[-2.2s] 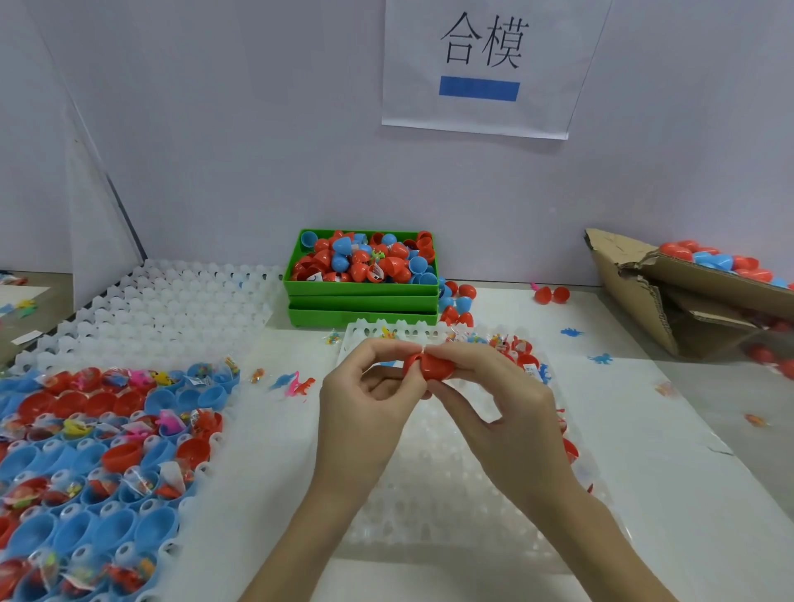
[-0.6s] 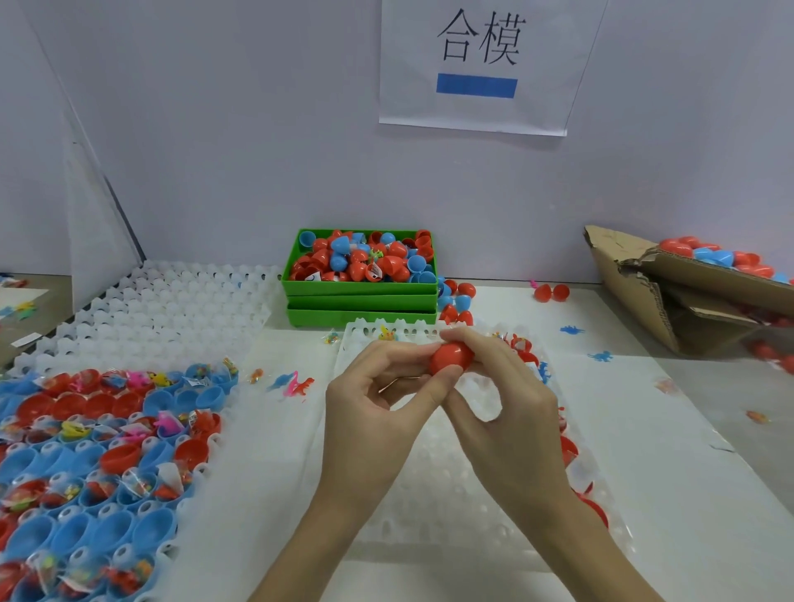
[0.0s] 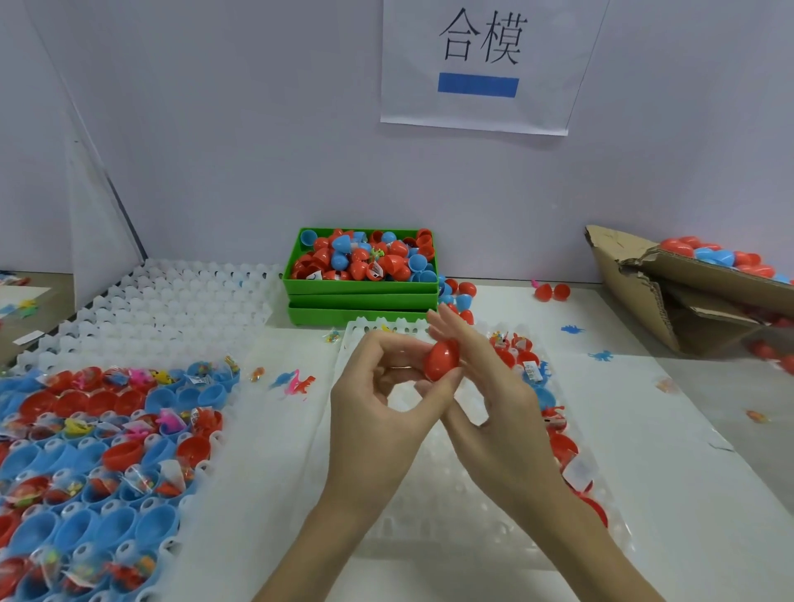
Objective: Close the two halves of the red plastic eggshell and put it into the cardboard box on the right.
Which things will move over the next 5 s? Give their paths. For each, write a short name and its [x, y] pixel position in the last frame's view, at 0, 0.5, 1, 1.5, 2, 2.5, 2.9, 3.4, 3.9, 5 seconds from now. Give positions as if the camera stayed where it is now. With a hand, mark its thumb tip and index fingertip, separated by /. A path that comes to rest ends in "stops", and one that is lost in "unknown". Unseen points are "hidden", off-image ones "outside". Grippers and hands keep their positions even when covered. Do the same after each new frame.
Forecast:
red plastic eggshell: [442, 360] [440, 367] [489, 326] [651, 230] hidden hidden hidden hidden hidden hidden
red plastic eggshell: hidden hidden hidden [460, 349] [454, 349] [432, 361] [424, 383] [443, 373] [435, 371] [448, 368]
left hand: [462, 367]/[432, 344] [452, 379]/[439, 341] [440, 368]/[424, 312] [443, 403]/[445, 397] [447, 403]/[447, 397] [408, 347]/[402, 338] [408, 361]/[410, 350] [428, 368]/[435, 356] [419, 370]/[415, 354] [455, 387]/[445, 348]
right hand: [423, 385]/[434, 317] [443, 370]/[402, 358] [497, 308]/[448, 321] [550, 269]/[529, 269] [452, 354]/[447, 346] [454, 392]/[441, 377] [442, 409]/[430, 398] [449, 368]/[446, 348] [444, 372]/[440, 356] [466, 362]/[458, 344]

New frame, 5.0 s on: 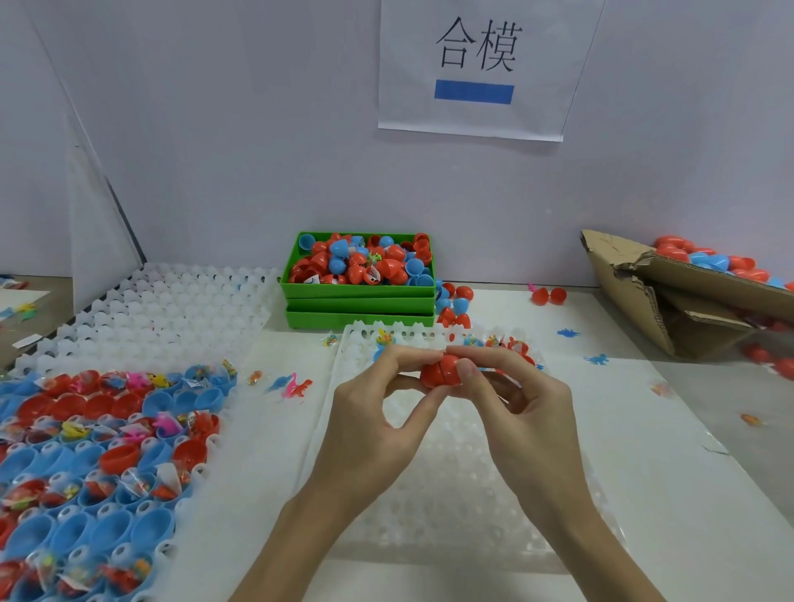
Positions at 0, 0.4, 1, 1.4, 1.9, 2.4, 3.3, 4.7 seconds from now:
left hand: [450, 390]/[439, 351] [445, 384]/[435, 341] [448, 382]/[437, 328] [448, 382]/[426, 313] [440, 377]/[432, 315] [459, 378]/[449, 332] [431, 356]/[451, 325] [418, 352]/[454, 371]
right hand: [460, 365]/[452, 348] [466, 359]/[451, 343] [466, 359]/[456, 350] [458, 362]/[450, 347] [450, 366]/[442, 354] [451, 366]/[406, 358] [430, 385]/[452, 349] [429, 392]/[439, 344]

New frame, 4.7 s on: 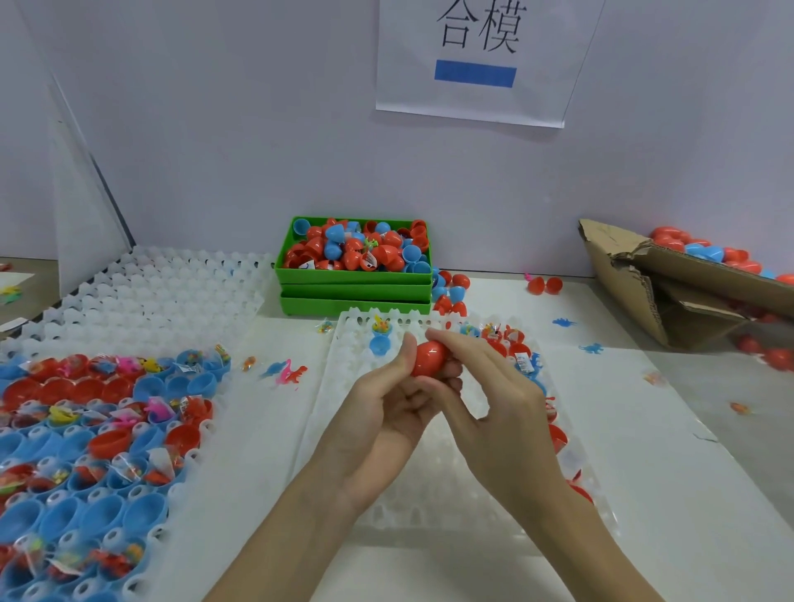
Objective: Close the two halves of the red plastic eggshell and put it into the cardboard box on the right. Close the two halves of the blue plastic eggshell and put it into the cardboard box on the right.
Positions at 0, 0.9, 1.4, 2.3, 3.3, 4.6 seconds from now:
red plastic eggshell: [429, 359] [432, 363] [440, 368] hidden [640, 236] [640, 236]
blue plastic eggshell: [470, 331] [470, 331] [470, 331] [470, 331] [436, 343] [440, 351]
left hand: [416, 338]/[452, 357] [416, 345]/[448, 364] [420, 348]/[455, 373] [373, 326]/[424, 368] [407, 351]/[409, 341] [422, 359]/[428, 348]
right hand: [427, 378]/[437, 330] [437, 382]/[439, 365] [434, 384]/[443, 375] [596, 233]/[575, 235] [461, 350]/[445, 344] [459, 348]/[439, 340]

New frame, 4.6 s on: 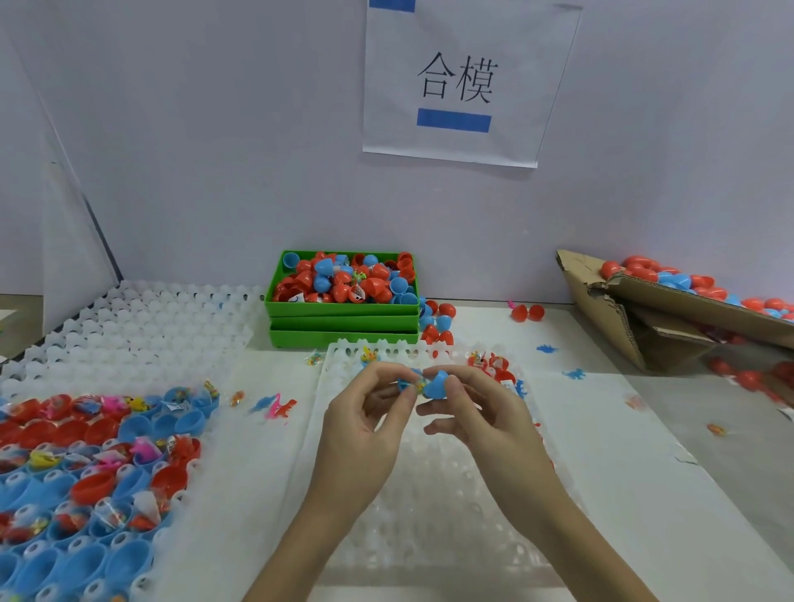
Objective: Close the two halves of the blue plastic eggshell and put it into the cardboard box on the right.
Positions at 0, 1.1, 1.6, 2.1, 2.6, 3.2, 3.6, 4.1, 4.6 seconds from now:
blue plastic eggshell: [428, 385] [426, 387] [422, 389] [414, 394] [423, 387] [424, 397] [422, 397] [409, 390] [417, 393]
left hand: [411, 391]/[417, 380] [424, 403]/[419, 362] [421, 405]/[418, 359] [420, 409]/[418, 360] [435, 402]/[432, 349] [443, 397]/[434, 374] [447, 404]/[429, 372] [429, 402]/[411, 349] [432, 408]/[422, 351]
right hand: [446, 380]/[427, 372] [450, 377]/[438, 365] [443, 379]/[425, 375] [430, 390]/[417, 385] [435, 383]/[397, 373] [441, 406]/[393, 401] [426, 399]/[390, 386] [425, 397]/[412, 383] [416, 402]/[424, 399]

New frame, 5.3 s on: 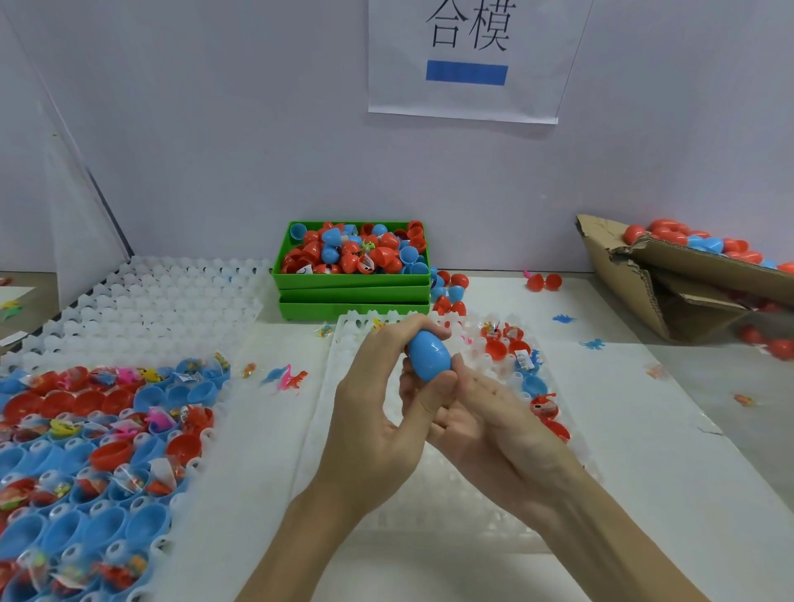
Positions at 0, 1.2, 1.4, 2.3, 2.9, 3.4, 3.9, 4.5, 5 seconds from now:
blue plastic eggshell: [429, 356] [434, 352] [438, 352] [421, 369] [542, 248] hidden hidden hidden hidden
left hand: [446, 363]/[436, 328] [438, 356]/[451, 330] [440, 358]/[450, 333] [395, 346]/[441, 367] [353, 340]/[385, 350] [411, 378]/[402, 361] stops
right hand: [446, 365]/[400, 354] [452, 349]/[422, 339] [456, 352]/[425, 339] [414, 391]/[427, 336] [553, 249]/[526, 248] [516, 311]/[491, 313] [503, 338]/[474, 345] [546, 356]/[528, 350] [537, 372]/[526, 361]

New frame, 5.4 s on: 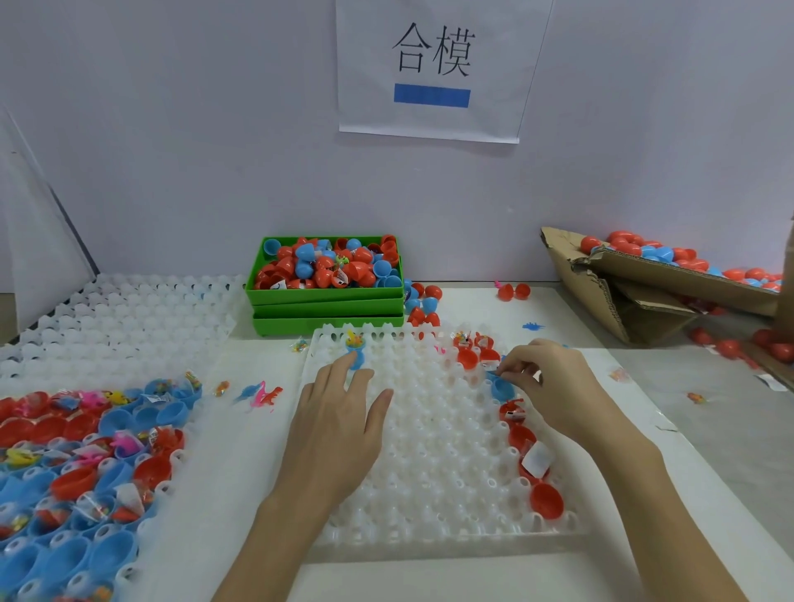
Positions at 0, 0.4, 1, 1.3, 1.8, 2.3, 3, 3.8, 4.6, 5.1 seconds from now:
blue plastic eggshell: [500, 384] [472, 371] [399, 400] [396, 406] [397, 410] [397, 407] [412, 400] [409, 380] [407, 368] [396, 371]
small white paper slip: hidden hidden hidden hidden [480, 350] [477, 342] [412, 381] hidden hidden hidden
left hand: [384, 386]/[372, 366] [388, 378]/[397, 373] [386, 378]/[402, 368] [382, 378]/[405, 370] [382, 379]/[407, 372] [381, 381]/[407, 370] [409, 393]/[410, 364] [400, 378]/[395, 372] [410, 380]/[408, 357] [399, 369]/[393, 350]
right hand: [508, 373]/[498, 365] [485, 365]/[476, 358] [483, 349]/[463, 334] [507, 380]/[466, 351] [476, 360]/[474, 349] [486, 350]/[482, 341] [425, 385]/[428, 384] [408, 395]/[413, 375] [414, 377]/[416, 355] [404, 371]/[401, 356]

